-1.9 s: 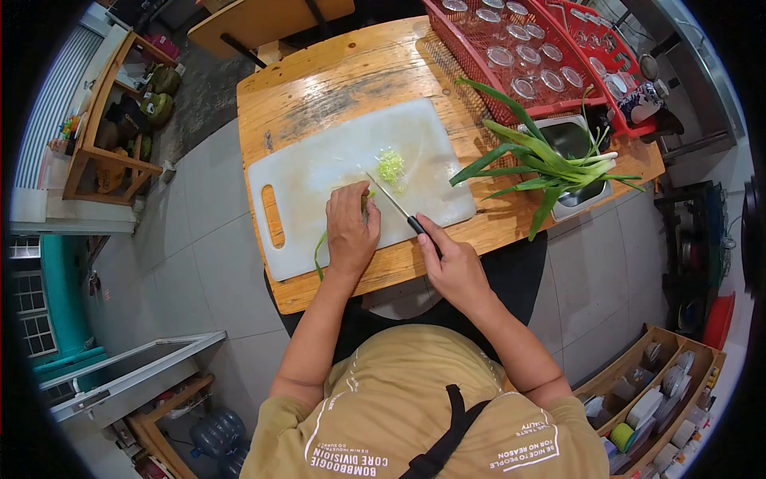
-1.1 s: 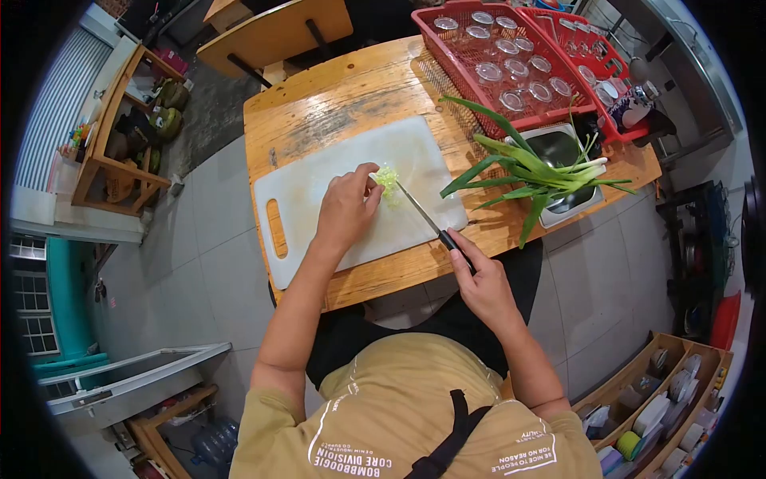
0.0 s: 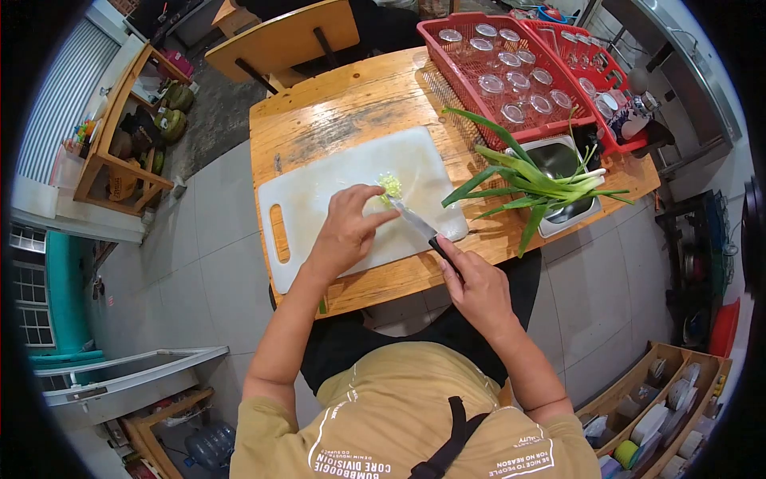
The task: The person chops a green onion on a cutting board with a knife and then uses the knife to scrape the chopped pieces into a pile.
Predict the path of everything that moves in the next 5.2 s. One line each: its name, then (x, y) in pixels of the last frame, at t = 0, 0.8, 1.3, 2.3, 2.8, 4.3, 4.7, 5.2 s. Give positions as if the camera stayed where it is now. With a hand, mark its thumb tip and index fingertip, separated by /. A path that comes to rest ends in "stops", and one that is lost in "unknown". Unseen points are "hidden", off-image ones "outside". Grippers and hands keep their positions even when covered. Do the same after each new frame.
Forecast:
left hand: (368, 223)/(396, 209) (376, 217)/(402, 205) (370, 219)/(397, 197) (377, 195)/(379, 189) (372, 205)/(394, 185) (365, 185)/(366, 169) (373, 187)/(368, 169) (361, 204)/(354, 149)
right hand: (442, 261)/(440, 234) (437, 264)/(435, 234) (447, 250)/(433, 243) (447, 247)/(436, 239) (449, 247)/(435, 240) (447, 259)/(444, 246) (449, 257)/(447, 242) (432, 254)/(429, 237)

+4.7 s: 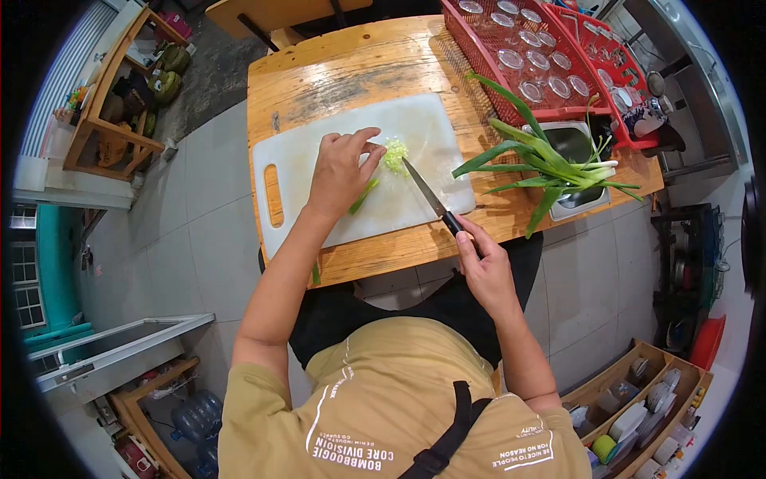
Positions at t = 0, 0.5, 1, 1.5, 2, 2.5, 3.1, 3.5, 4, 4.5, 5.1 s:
black-handled kitchen knife: (442, 212) (424, 204) (429, 197) (431, 194) (433, 196) (433, 199) (438, 200) (435, 203) (438, 208) (435, 214) (428, 218)
single green onion stalk: (346, 214) (346, 214) (346, 214) (346, 214) (346, 214) hidden hidden hidden (347, 205) (338, 196) (338, 190)
left hand: (380, 151)/(376, 131) (365, 167)/(363, 109) (356, 171)/(361, 115) (358, 171)/(373, 121) (356, 168)/(376, 124) (359, 167)/(389, 140) (367, 170)/(380, 152) (372, 167)/(372, 157) (367, 191)/(363, 178) (363, 179)/(364, 173) (362, 174)/(363, 169)
right hand: (457, 231)/(454, 215) (441, 227)/(437, 208) (444, 217)/(440, 204) (448, 211)/(438, 202) (451, 210)/(440, 203) (453, 211)/(439, 205) (454, 214)/(443, 207) (450, 220)/(446, 211) (451, 227)/(449, 214) (449, 233)/(446, 219) (443, 237)/(440, 223)

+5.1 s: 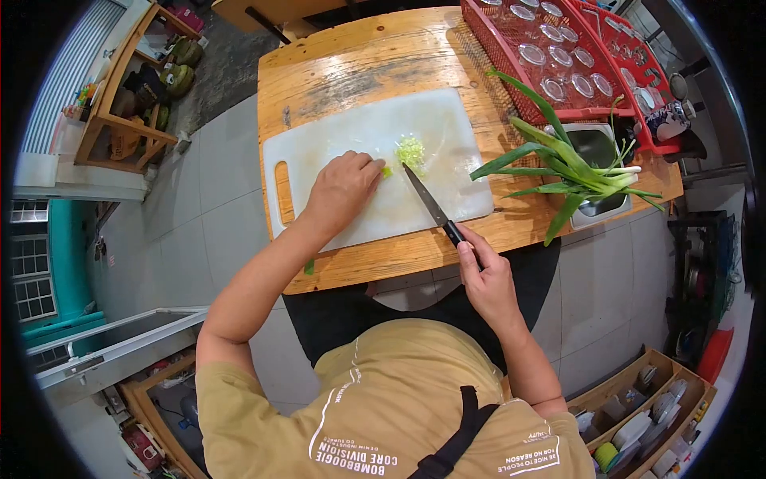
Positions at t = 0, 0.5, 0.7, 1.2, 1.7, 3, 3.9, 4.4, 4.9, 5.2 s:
black-handled kitchen knife: (444, 222) (441, 221) (439, 223) (430, 226) (428, 226) (419, 214) (418, 216) (422, 223) stops
left hand: (376, 174)/(376, 168) (382, 178)/(380, 170) (385, 179)/(382, 171) (390, 179)/(387, 172) (390, 179)/(386, 172) (391, 179)/(386, 174) (390, 179)/(386, 175) (390, 179)/(385, 175) (392, 179)/(387, 175) (394, 185)/(389, 181)
right hand: (459, 243)/(456, 227) (455, 242)/(454, 223) (452, 244)/(451, 223) (440, 251)/(441, 221) (435, 254)/(436, 220) (429, 245)/(430, 209) (427, 246)/(428, 210) (428, 249)/(427, 212) (431, 252)/(433, 215) (434, 252)/(436, 217)

